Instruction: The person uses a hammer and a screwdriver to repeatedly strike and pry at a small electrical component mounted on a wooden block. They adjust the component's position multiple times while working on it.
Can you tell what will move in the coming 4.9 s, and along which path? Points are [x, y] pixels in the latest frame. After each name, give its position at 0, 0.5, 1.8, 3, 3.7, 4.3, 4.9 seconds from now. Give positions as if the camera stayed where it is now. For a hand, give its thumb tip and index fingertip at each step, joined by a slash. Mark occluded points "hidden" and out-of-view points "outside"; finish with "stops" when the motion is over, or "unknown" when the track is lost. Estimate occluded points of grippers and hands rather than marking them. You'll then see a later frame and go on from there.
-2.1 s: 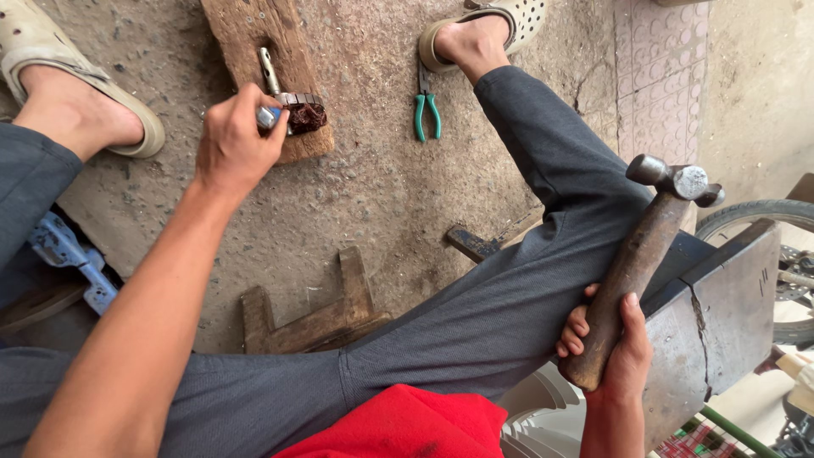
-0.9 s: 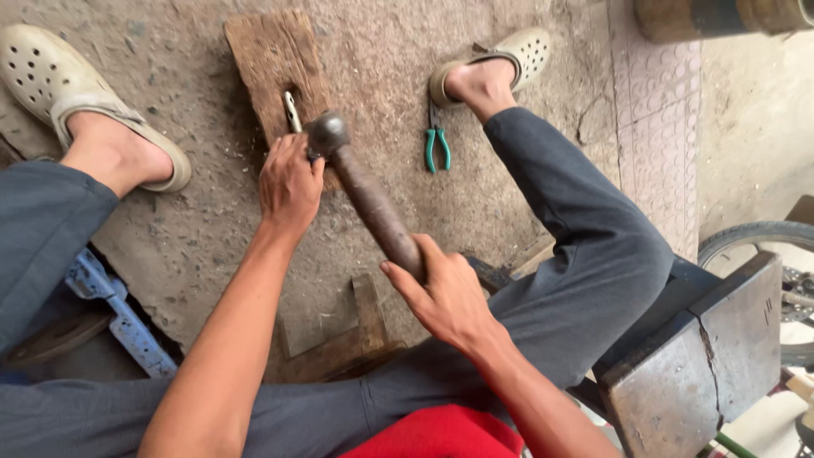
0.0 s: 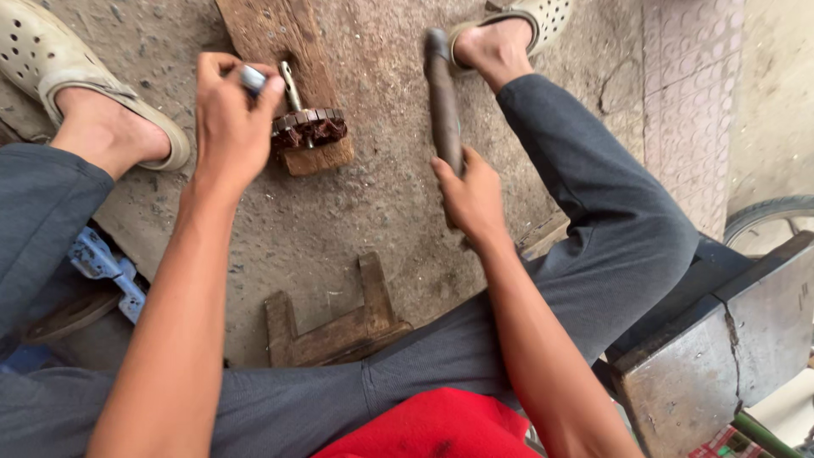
ball-peen hammer with wooden handle: [445, 121] [394, 129] stops
flat chisel with blue taped handle: [254, 81] [362, 189] [309, 116] [314, 122] hidden hidden hidden
copper-wound motor stator with shaft: [308, 127] [308, 127] [307, 122] [295, 116] [302, 115] [307, 120] [292, 124]
left hand: [282, 88]/[271, 86] [359, 197]/[356, 177] [271, 129]/[278, 102] [300, 158]/[274, 97] [301, 154]/[281, 101] [292, 157]/[280, 102] [305, 158]/[280, 99]
right hand: [438, 169]/[450, 162] [374, 198]/[349, 158] [321, 130]/[316, 117] [314, 131]/[322, 116] [315, 143]/[314, 123] [307, 147]/[321, 130] [316, 128]/[317, 113]

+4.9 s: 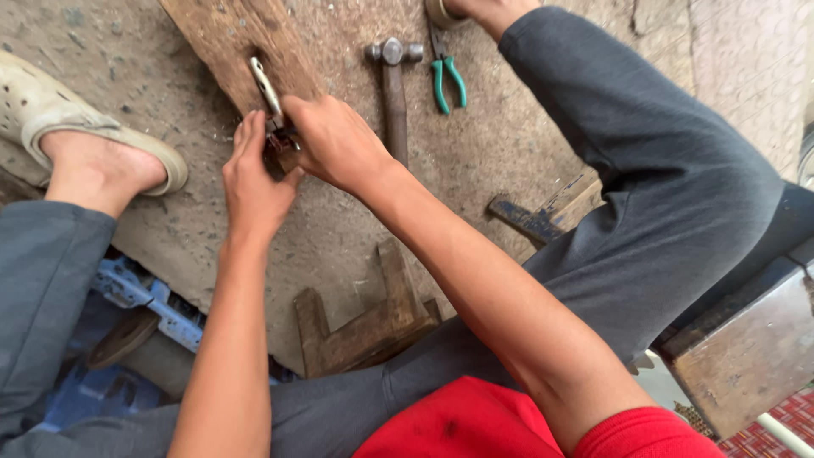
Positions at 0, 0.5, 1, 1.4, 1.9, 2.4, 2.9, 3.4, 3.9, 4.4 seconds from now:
ball-peen hammer with wooden handle: [394, 107] [394, 107] [411, 93] [400, 170] [367, 208] [381, 206] [416, 119] [390, 126] stops
flat chisel with blue taped handle: hidden [294, 151] [298, 157] [295, 149] [303, 159] [311, 157] [268, 141] [346, 206] [360, 172] [315, 155]
copper-wound motor stator with shaft: [280, 134] [304, 134] stops
left hand: [300, 168]/[261, 112] [303, 140]/[276, 112] [307, 144]/[284, 118] [308, 150]/[287, 123] [321, 157]/[283, 115] [323, 156]/[293, 125] [293, 139]/[292, 137] [342, 238]/[320, 242] [261, 166]/[252, 146] [272, 149]/[265, 126]
right hand: [302, 138]/[299, 121] [328, 108]/[347, 80] [411, 138]/[438, 130] [425, 239]/[436, 235] [404, 271]/[426, 264] [410, 274]/[428, 258] [428, 165]/[451, 173] [376, 212]/[356, 172] [374, 186]/[367, 166] [337, 179]/[324, 153]

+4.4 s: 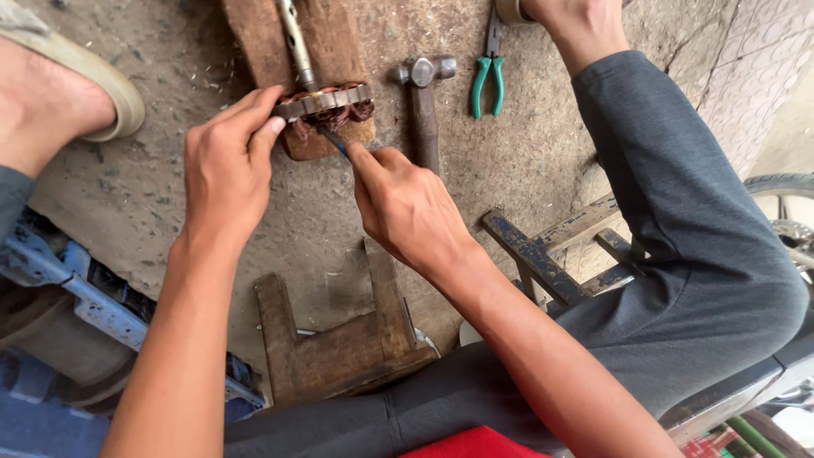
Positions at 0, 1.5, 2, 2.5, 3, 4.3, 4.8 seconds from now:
flat chisel with blue taped handle: [338, 142] [365, 154] [378, 155] [339, 156] [319, 137] hidden [324, 134]
copper-wound motor stator with shaft: [323, 104] [328, 92] [326, 93] [326, 92] [325, 93] [303, 72] [355, 113]
left hand: [277, 118]/[273, 83] [304, 114]/[300, 73] [306, 101]/[298, 78] [302, 102]/[299, 90] [309, 104]/[302, 89] [313, 105]/[317, 105] [307, 142]/[356, 94]
right hand: [360, 179]/[352, 144] [397, 175]/[382, 163] [386, 187]/[387, 152] [369, 203]/[352, 176] [356, 161]/[332, 141] [339, 129]/[315, 110] [429, 151]/[474, 116]

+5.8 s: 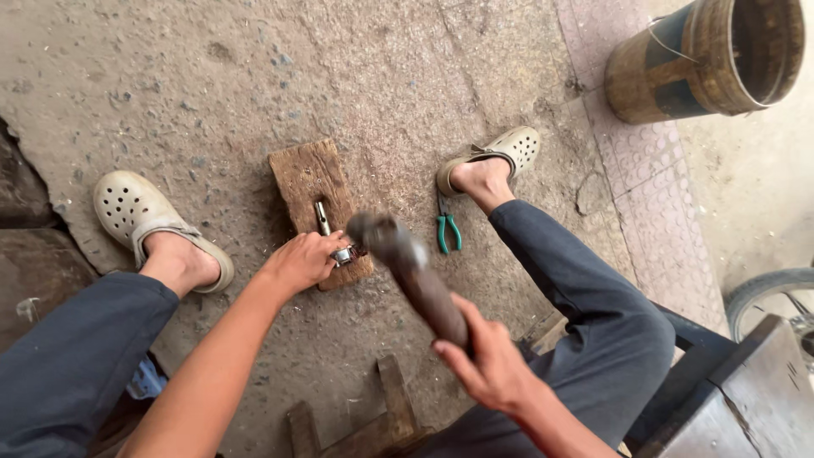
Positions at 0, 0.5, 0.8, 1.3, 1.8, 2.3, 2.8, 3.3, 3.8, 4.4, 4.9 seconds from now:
ball-peen hammer with wooden handle: [422, 286] [326, 318] [351, 275] [303, 283] [359, 324] [312, 385] [441, 331] [472, 273] [488, 287] [488, 279] [474, 271]
flat chisel with blue taped handle: [342, 254] [343, 255] [343, 255] [335, 270] [348, 251] [364, 249] [360, 235] [331, 238] [286, 222] [303, 220] [318, 220]
copper-wound motor stator with shaft: [343, 247] [330, 245] [340, 250] [336, 258] [349, 243] [316, 243] [339, 245] [337, 256] [333, 252] [336, 246] [338, 245]
left hand: [329, 260]/[345, 238] [337, 261]/[338, 242] [334, 262]/[335, 247] [327, 258]/[347, 238] [331, 270]/[349, 248] [335, 257]/[330, 252] [336, 257]/[344, 244] [330, 257]/[337, 242] [317, 253]/[320, 236] [325, 242]/[324, 223] [336, 240]/[336, 211]
right hand: [439, 344]/[445, 297] [422, 342]/[435, 317] [422, 326]/[431, 310] [428, 337]/[443, 323] [430, 353]/[448, 332] [416, 352]/[433, 329] [448, 338]/[456, 338] [476, 329]/[475, 332] [451, 334]/[455, 335] [450, 325]/[454, 331] [445, 323]/[449, 327]

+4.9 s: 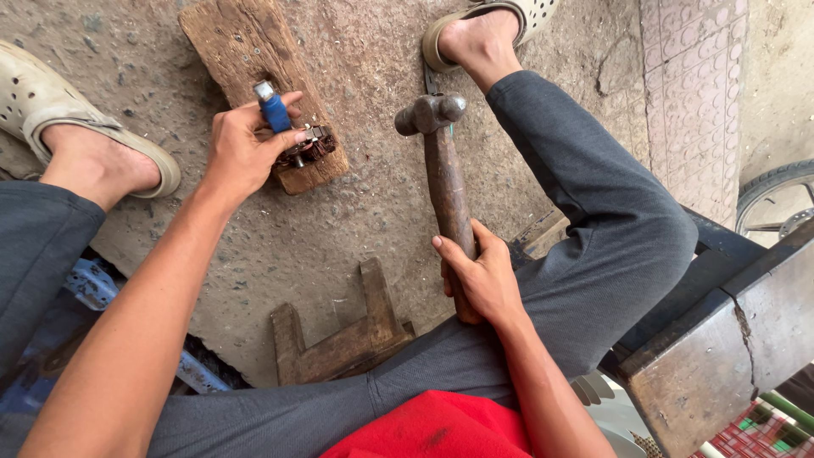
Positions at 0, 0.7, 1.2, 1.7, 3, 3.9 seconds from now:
ball-peen hammer with wooden handle: [448, 197] [425, 195] [342, 194] [362, 215] [322, 238] [314, 252]
flat chisel with blue taped handle: [275, 112] [300, 126] [306, 137] [311, 130] [325, 148] [356, 137]
copper-wound motor stator with shaft: [305, 144] [312, 144] [308, 142] [306, 115] [309, 137] [307, 142]
left hand: [302, 137]/[297, 97] [308, 140]/[294, 145] [309, 145]/[302, 147] [299, 155]/[310, 138] [314, 160]/[316, 142] [319, 176]/[325, 152]
right hand: [437, 239]/[443, 242] [428, 245]/[440, 241] [406, 246]/[423, 228] [395, 262]/[420, 241] [389, 285]/[413, 255] [390, 275]/[418, 247]

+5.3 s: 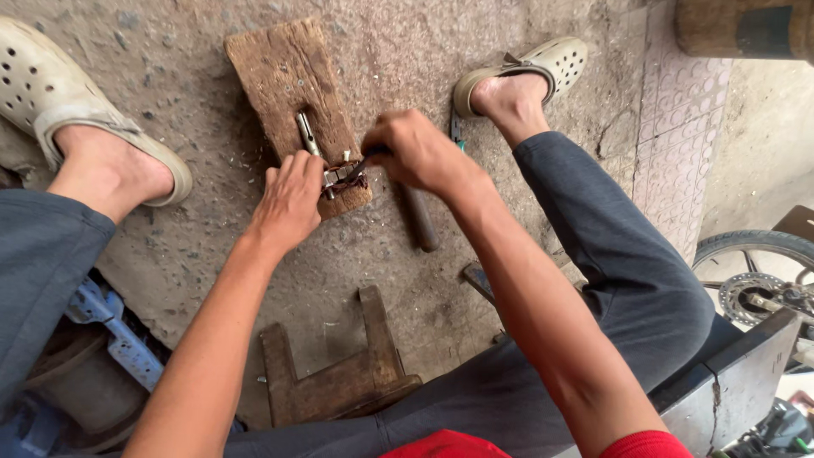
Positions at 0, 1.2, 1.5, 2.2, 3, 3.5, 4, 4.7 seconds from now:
ball-peen hammer with wooden handle: [416, 210] [416, 210] [416, 210] [416, 210] [416, 210] [416, 210] [416, 210] [459, 283]
flat chisel with blue taped handle: [364, 163] [391, 199] [374, 197] [342, 191] [341, 190] [337, 197] [333, 203] [339, 197]
copper-wound motor stator with shaft: [338, 178] [342, 175] [343, 176] [341, 177] [342, 178] [304, 160] [344, 171] [351, 186]
left hand: [304, 196]/[319, 173] [311, 191]/[320, 169] [316, 192]/[329, 166] [311, 186]/[334, 161] [316, 186]/[337, 162] [338, 200]/[328, 169] [347, 195]/[328, 154] [352, 199]/[329, 155]
right hand: [370, 160]/[367, 150] [405, 209]/[404, 195] [384, 207]/[383, 193] [346, 198]/[345, 189] [346, 182]/[347, 183] [318, 228]/[304, 168] [410, 220]/[440, 193] [452, 298]/[462, 253]

